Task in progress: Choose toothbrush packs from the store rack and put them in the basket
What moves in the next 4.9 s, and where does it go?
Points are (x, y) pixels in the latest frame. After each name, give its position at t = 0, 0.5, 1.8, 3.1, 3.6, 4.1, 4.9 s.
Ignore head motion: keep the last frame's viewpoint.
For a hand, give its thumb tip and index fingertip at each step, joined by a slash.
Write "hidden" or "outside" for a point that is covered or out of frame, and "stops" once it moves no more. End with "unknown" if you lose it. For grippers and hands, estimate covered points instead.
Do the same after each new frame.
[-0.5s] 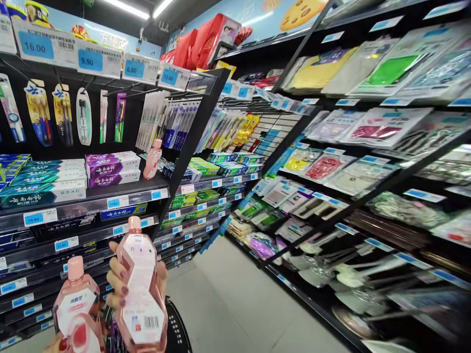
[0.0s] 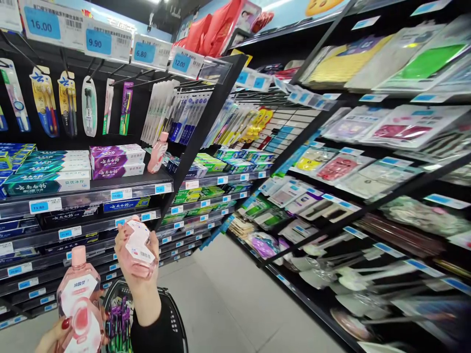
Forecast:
pink mouthwash bottle: hidden (82, 300) hidden (87, 311) (81, 311) (81, 313) (79, 323)
pink mouthwash bottle: (138, 249) (128, 276) (96, 286) (115, 305) (134, 294) (141, 306) (144, 297)
right hand: (152, 230)/(135, 220) (108, 289)/(118, 242) (100, 276)/(104, 262) (123, 281)/(119, 278) (141, 273)/(133, 272) (138, 285)/(129, 283) (158, 272)/(132, 268)

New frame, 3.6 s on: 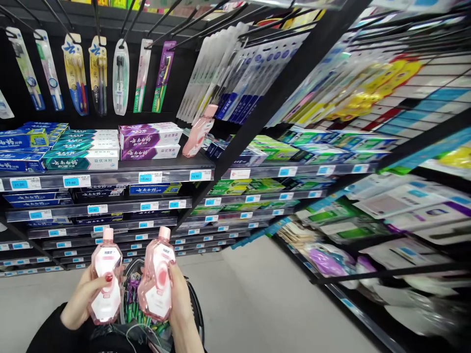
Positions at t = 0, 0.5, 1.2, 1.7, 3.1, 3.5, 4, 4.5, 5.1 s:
pink mouthwash bottle: (106, 278) (107, 280) (104, 288) (104, 288) (116, 302) (115, 297) (123, 274) (175, 280) (183, 300)
pink mouthwash bottle: (158, 277) (166, 289) (168, 282) (166, 271) (138, 274) (124, 265) (108, 254) (108, 275) (108, 281)
left hand: (113, 276)/(111, 256) (115, 277)/(107, 255) (113, 284)/(108, 262) (112, 282)/(108, 263) (119, 287)/(119, 267) (116, 279)/(112, 272) (111, 271)/(115, 263) (112, 275)/(117, 261) (111, 277)/(110, 251)
right hand: (167, 259)/(158, 255) (162, 270)/(153, 265) (187, 262)/(158, 252) (183, 252)/(158, 238) (144, 268)/(133, 260) (126, 297)/(134, 272) (119, 299)/(139, 259) (192, 273)/(166, 257) (210, 317)/(166, 287)

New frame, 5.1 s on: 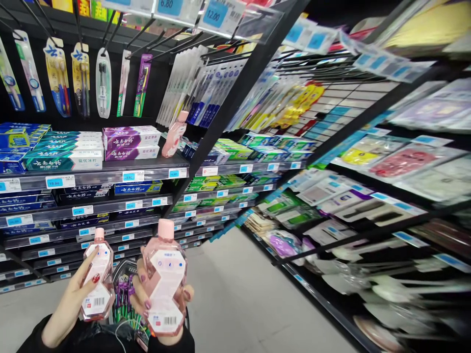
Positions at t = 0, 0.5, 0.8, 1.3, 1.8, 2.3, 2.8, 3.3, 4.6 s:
pink mouthwash bottle: (165, 280) (146, 269) (126, 277) (111, 274) (97, 272) (101, 275) (99, 278) (93, 280) (156, 346)
pink mouthwash bottle: (96, 277) (97, 284) (100, 291) (102, 294) (141, 285) (145, 277) (142, 262) (167, 275) (176, 342)
left hand: (99, 273)/(97, 249) (99, 274)/(97, 256) (99, 276)/(98, 267) (101, 278)/(100, 271) (98, 270)/(101, 259) (100, 274)/(104, 265) (100, 276)/(104, 269) (94, 280)/(92, 262) outside/(165, 347)
right hand: (188, 291)/(151, 271) (156, 265)/(139, 252) (129, 271)/(118, 266) (107, 293)/(114, 277) (146, 281)/(133, 260) (146, 274)/(149, 242) (133, 259)/(154, 237) (182, 262)/(155, 246) (169, 343)/(168, 329)

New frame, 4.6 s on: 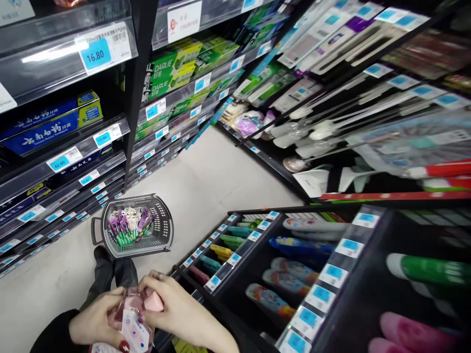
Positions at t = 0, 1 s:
pink mouthwash bottle: (130, 326) (115, 310)
pink mouthwash bottle: (151, 312) (141, 297)
left hand: outside/(142, 312) (133, 321)/(134, 287)
right hand: (142, 320)/(141, 300) (146, 330)/(146, 276)

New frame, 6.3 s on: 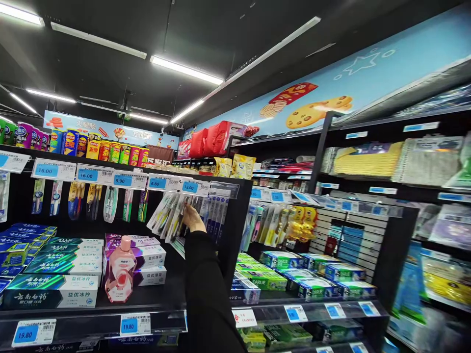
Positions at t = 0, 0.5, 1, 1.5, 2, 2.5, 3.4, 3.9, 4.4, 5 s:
bunch of white and yellow toothbrush packs: (169, 217) (174, 221) (181, 226) (198, 227) (215, 234) (225, 240) hidden hidden hidden hidden

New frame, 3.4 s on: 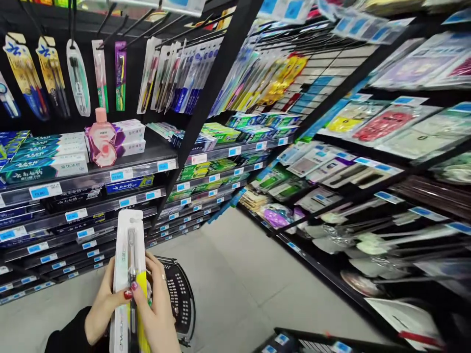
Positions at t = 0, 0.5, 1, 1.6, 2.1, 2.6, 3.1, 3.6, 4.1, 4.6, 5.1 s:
bunch of white and yellow toothbrush packs: (130, 279) (121, 295) (104, 302) (95, 296) (90, 303) (89, 307) (99, 306) (105, 308) (103, 297) (100, 291) (101, 291)
black toothbrush pack: (135, 279) (125, 295) (116, 309) (155, 306) (154, 297) (158, 300) (126, 287) hidden hidden hidden hidden
gold toothbrush pack: hidden hidden hidden (88, 300) (82, 309) (80, 310) (85, 309) (101, 314) (123, 306) (171, 288) (182, 300)
left hand: (130, 288)/(125, 255) (108, 281)/(115, 268) (112, 292)/(109, 270) (91, 289)/(88, 261) (83, 294)/(85, 268) (81, 311)/(86, 272) (90, 321)/(101, 293) (107, 307)/(107, 285) (101, 279)/(108, 268) (96, 274)/(100, 259) (98, 275)/(100, 260)
right hand: (136, 280)/(139, 254) (130, 292)/(128, 286) (126, 291)/(123, 298) (161, 276)/(135, 277) (166, 269)/(142, 274) (187, 311)/(148, 292) (120, 284)/(127, 280) (112, 303)/(114, 309) (131, 284)/(128, 289) (158, 268)/(158, 267) (175, 279)/(161, 287)

